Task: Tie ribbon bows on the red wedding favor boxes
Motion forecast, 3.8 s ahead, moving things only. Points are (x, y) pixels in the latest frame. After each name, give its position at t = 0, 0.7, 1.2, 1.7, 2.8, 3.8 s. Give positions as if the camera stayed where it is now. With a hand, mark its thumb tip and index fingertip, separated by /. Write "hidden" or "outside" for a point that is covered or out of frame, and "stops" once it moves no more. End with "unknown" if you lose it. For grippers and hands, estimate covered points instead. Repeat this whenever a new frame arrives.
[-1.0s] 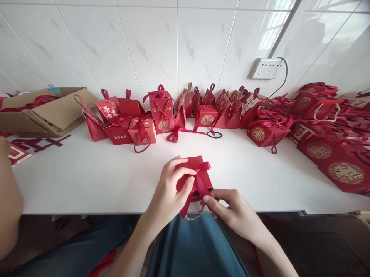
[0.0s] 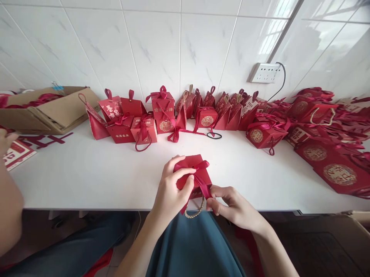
red favor box with gold rope handle: (193, 178) (191, 180) (191, 181) (192, 180) (193, 180) (273, 191)
left hand: (190, 175)/(196, 172) (165, 167)/(170, 161) (178, 164)/(171, 178) (175, 164)/(172, 177) (173, 161)/(173, 177) (261, 202)/(267, 213)
right hand: (205, 200)/(209, 212) (213, 199)/(215, 207) (202, 159)/(207, 172) (205, 161)/(208, 173) (222, 198)/(225, 167) (256, 213)/(329, 187)

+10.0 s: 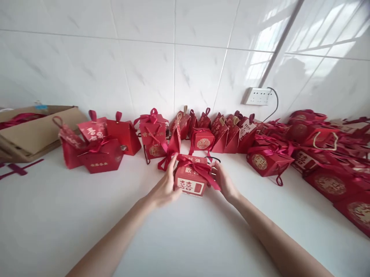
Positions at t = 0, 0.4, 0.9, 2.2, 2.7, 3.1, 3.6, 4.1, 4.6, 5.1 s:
red favor box with white label and ribbon: (193, 175) (191, 172) (194, 167) (183, 179) (182, 174) stops
left hand: (181, 187)/(176, 153) (174, 165)/(173, 170) (178, 166)/(174, 167) (186, 180)/(173, 156) (184, 176)/(176, 160) (183, 177)/(173, 160) (181, 174)/(172, 162) (184, 176)/(175, 163) (185, 175)/(174, 165) (183, 175)/(172, 165)
right hand: (215, 158)/(207, 170) (197, 186)/(204, 152) (199, 187)/(206, 152) (199, 192)/(195, 162) (197, 178)/(194, 163) (198, 179)/(203, 162) (182, 189)/(188, 209) (178, 199)/(184, 219) (176, 213)/(185, 226) (201, 182)/(209, 197)

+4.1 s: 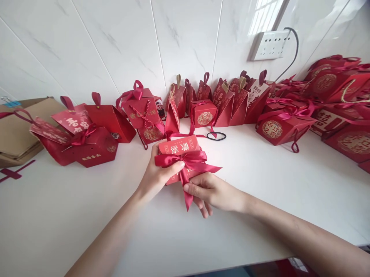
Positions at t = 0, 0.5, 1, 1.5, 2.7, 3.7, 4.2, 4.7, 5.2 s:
red favor box with white label and ribbon: (180, 159) (183, 160) (181, 159) (182, 159) (184, 158) (188, 154) (188, 154) (186, 153) (182, 157)
left hand: (184, 159)/(171, 145) (185, 158)/(171, 148) (182, 159)/(169, 148) (182, 159)/(169, 148) (174, 156)/(170, 160) (171, 151)/(169, 161) (174, 153)/(167, 165) unknown
right hand: (180, 186)/(190, 205) (180, 200)/(192, 212) (205, 164)/(216, 177) (206, 179)/(217, 190) (200, 159)/(207, 165) (205, 150)/(215, 159) (201, 163)/(210, 160) (200, 163)/(212, 159) (198, 173)/(208, 166)

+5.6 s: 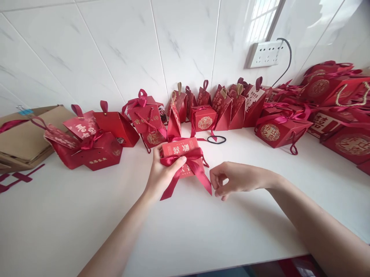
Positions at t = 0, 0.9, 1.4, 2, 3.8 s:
red favor box with white label and ribbon: (182, 158) (191, 156) (189, 158) (207, 140) hidden
left hand: (185, 156)/(170, 147) (186, 167)/(182, 174) (192, 176)/(196, 185) (161, 155)/(159, 159) unknown
right hand: (215, 192)/(220, 189) (200, 174)/(206, 133) (196, 177)/(204, 135) (224, 134)/(207, 137) unknown

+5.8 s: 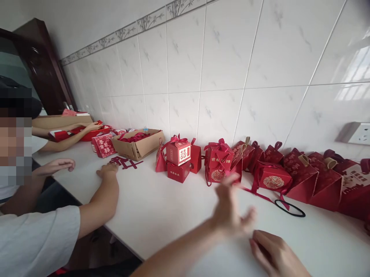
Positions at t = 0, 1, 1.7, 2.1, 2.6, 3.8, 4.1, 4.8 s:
red favor box with white label and ribbon: (179, 152) (180, 153) (238, 225) (260, 239) (260, 235) (263, 236) (271, 240) (268, 248)
left hand: (260, 212)/(258, 191) (177, 154)/(168, 148) (227, 253)/(217, 217) (219, 185)/(220, 190) (253, 206)/(253, 204) (256, 244)/(243, 248) (215, 188)/(198, 191) (252, 221)/(244, 219)
right hand: (248, 239)/(254, 250) (241, 237)/(256, 253) (265, 214)/(262, 227) (307, 208)/(289, 210) (297, 248)/(284, 214) outside outside (285, 229)/(285, 224)

